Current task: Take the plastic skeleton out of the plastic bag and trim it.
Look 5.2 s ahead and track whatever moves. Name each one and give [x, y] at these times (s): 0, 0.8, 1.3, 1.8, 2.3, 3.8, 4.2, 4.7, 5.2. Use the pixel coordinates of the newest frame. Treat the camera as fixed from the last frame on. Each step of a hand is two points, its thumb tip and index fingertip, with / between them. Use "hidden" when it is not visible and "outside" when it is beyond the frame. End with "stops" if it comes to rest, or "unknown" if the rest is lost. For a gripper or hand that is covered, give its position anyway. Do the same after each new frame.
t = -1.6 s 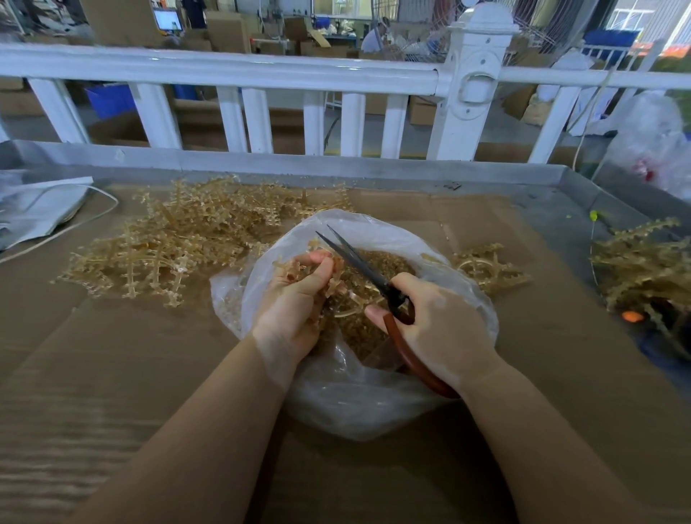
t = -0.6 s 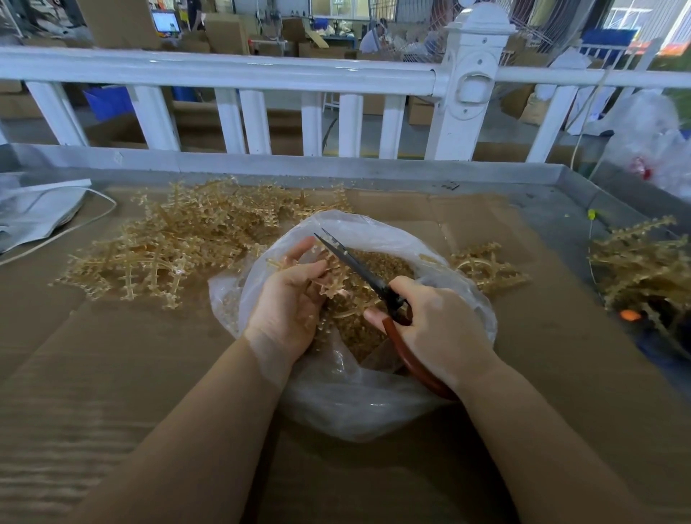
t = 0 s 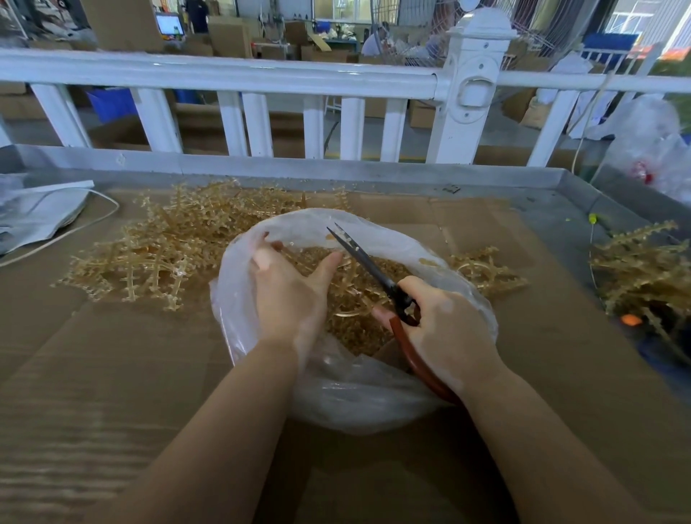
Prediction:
red-handled scissors: [397, 296] [396, 305] [394, 307] [393, 308] [392, 306] [392, 302] [394, 302] [405, 270] [403, 241]
golden plastic branch skeleton: [348, 303] [347, 299] [345, 301] [345, 301] [345, 301] [348, 302] [348, 302] [361, 290] [368, 281]
left hand: [333, 247]/[268, 231] [329, 269]/[340, 250] [340, 277]/[325, 258] [340, 270]/[331, 264] [341, 272]/[331, 269] [347, 285]/[342, 274] [349, 284]/[347, 274] [356, 272]/[346, 255] [357, 259]/[362, 233]
right hand: [372, 305]/[387, 301] [369, 314]/[388, 312] [368, 321]/[391, 320] [367, 322]/[387, 320] [364, 318]/[382, 312] [365, 315]/[389, 310] [364, 313]/[387, 316] [383, 295]/[386, 273] [369, 278]/[379, 244]

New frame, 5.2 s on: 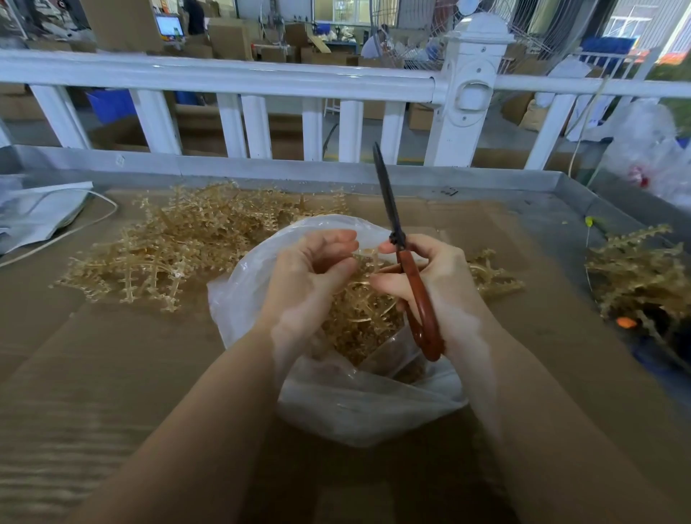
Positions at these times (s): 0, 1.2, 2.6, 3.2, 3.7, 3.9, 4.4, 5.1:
red-handled scissors: [399, 243] [447, 233] [429, 235] [408, 253] [399, 302] stops
golden plastic branch skeleton: [365, 283] [375, 258] [378, 260] [362, 257] [363, 262] [363, 260] [355, 254] [352, 254]
left hand: [355, 261]/[359, 236] [359, 242]/[360, 240] [347, 263]/[344, 263] [350, 273]/[338, 267] [343, 282]/[335, 263] [350, 277]/[334, 261] [342, 290]/[330, 260] [342, 284]/[334, 260]
right hand: [366, 280]/[376, 246] [402, 259]/[417, 229] [381, 258]/[404, 235] [380, 250]/[387, 252] [370, 307]/[387, 317] [373, 308]/[390, 319] [372, 312]/[386, 309] [372, 321]/[389, 295]

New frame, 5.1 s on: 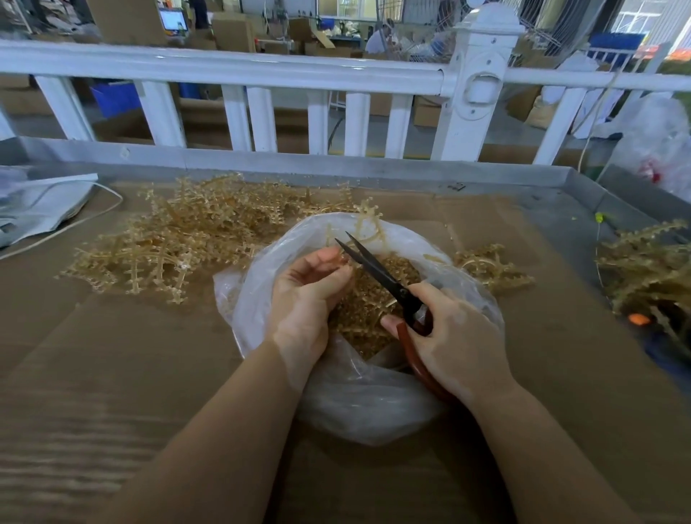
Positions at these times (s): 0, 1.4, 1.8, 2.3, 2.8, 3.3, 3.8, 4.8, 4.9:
left hand: [350, 276]/[342, 252] [357, 282]/[341, 254] [355, 284]/[340, 257] [346, 274]/[335, 255] [343, 277]/[329, 254] [346, 278]/[329, 257] [350, 280]/[330, 261] [349, 272]/[330, 254] [349, 275]/[330, 254]
right hand: [381, 315]/[397, 289] [384, 314]/[396, 292] [387, 314]/[396, 298] [385, 323]/[392, 296] [385, 325]/[392, 304] [383, 328]/[393, 309] [383, 325]/[393, 304] [387, 318]/[402, 313] [387, 319]/[404, 315]

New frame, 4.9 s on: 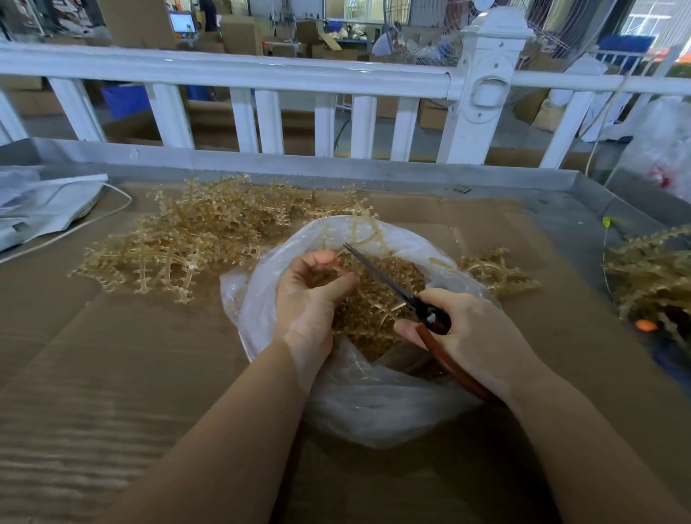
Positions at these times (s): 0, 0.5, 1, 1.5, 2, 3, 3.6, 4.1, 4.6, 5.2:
golden plastic branch skeleton: [361, 245] [360, 244] [361, 243] [363, 240] [365, 239] [367, 236] [370, 239] stops
left hand: [354, 277]/[335, 256] [350, 282]/[336, 259] [349, 280]/[335, 257] [350, 278]/[338, 255] [350, 280]/[339, 254] [341, 280]/[336, 247] [351, 283]/[344, 249] [341, 281]/[336, 246] [351, 288]/[349, 255] [353, 285]/[348, 252]
right hand: [392, 321]/[409, 318] [395, 324]/[411, 324] [394, 325]/[411, 329] [393, 328]/[407, 323] [396, 326]/[419, 318] [404, 336]/[414, 322] [412, 338]/[407, 308] [412, 336]/[415, 315] [408, 337]/[412, 318] [406, 338]/[409, 318]

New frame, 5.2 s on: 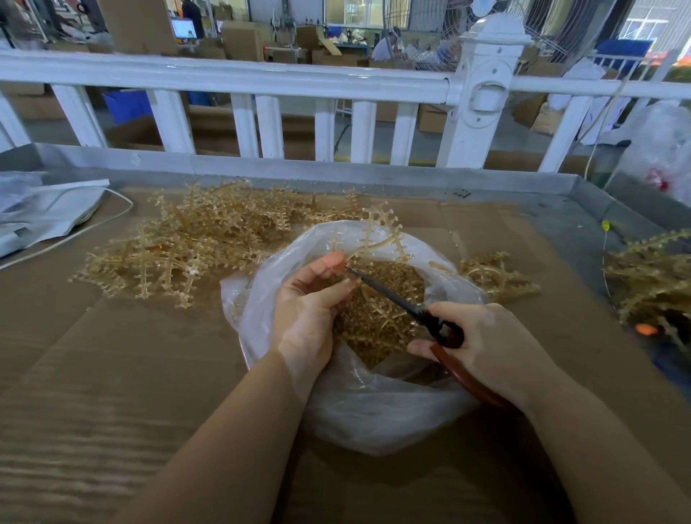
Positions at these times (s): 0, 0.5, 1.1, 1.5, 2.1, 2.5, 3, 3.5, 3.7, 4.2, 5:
red-handled scissors: [428, 320] [429, 320] [427, 322] [428, 322] [434, 305] [412, 312] [410, 312] [413, 306] [407, 304] [400, 317] [389, 311]
golden plastic branch skeleton: [373, 245] [374, 246] [371, 245] [367, 246] [364, 256] [363, 260] [361, 260] [366, 254] [372, 258] [360, 261] [354, 260]
left hand: [353, 289]/[348, 257] [357, 288]/[350, 257] [361, 288]/[347, 251] [345, 270]/[340, 250] [345, 275]/[327, 251] [339, 264]/[345, 266] [336, 265]/[343, 261] [341, 268]/[341, 262] [341, 269]/[341, 263] [332, 267]/[336, 266] [331, 269]/[338, 262]
right hand: [406, 343]/[409, 322] [408, 341]/[413, 324] [401, 339]/[413, 331] [402, 341]/[418, 332] [409, 320]/[426, 327] [382, 318]/[400, 328] [382, 316]/[400, 331] [383, 311]/[404, 313] [374, 312]/[397, 313] [371, 323]/[391, 329] [360, 329]/[393, 323]

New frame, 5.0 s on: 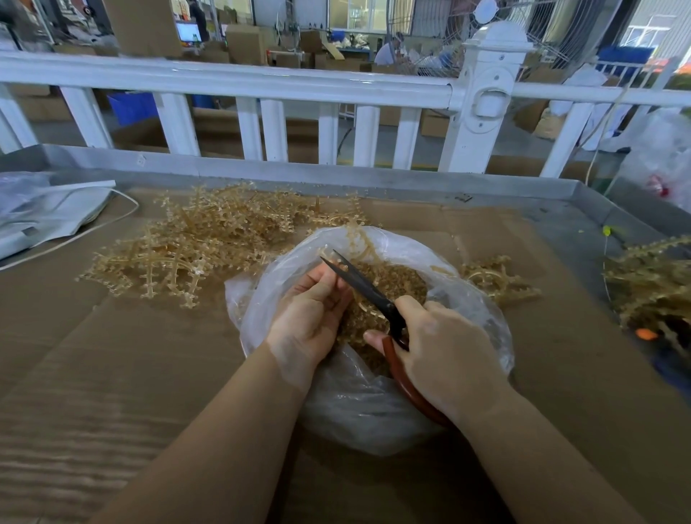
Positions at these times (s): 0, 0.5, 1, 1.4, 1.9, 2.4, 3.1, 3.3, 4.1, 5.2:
golden plastic branch skeleton: [357, 263] [359, 263] [362, 262] [364, 262] [365, 263] [366, 265] [369, 266] stops
left hand: [335, 271]/[342, 264] [338, 273]/[345, 268] [340, 273]/[344, 271] [340, 272]/[340, 270] [338, 268]/[341, 275] [339, 272]/[341, 274] [345, 277]/[346, 277] [345, 276]/[346, 278] [347, 277]/[347, 275] [347, 280]/[356, 273]

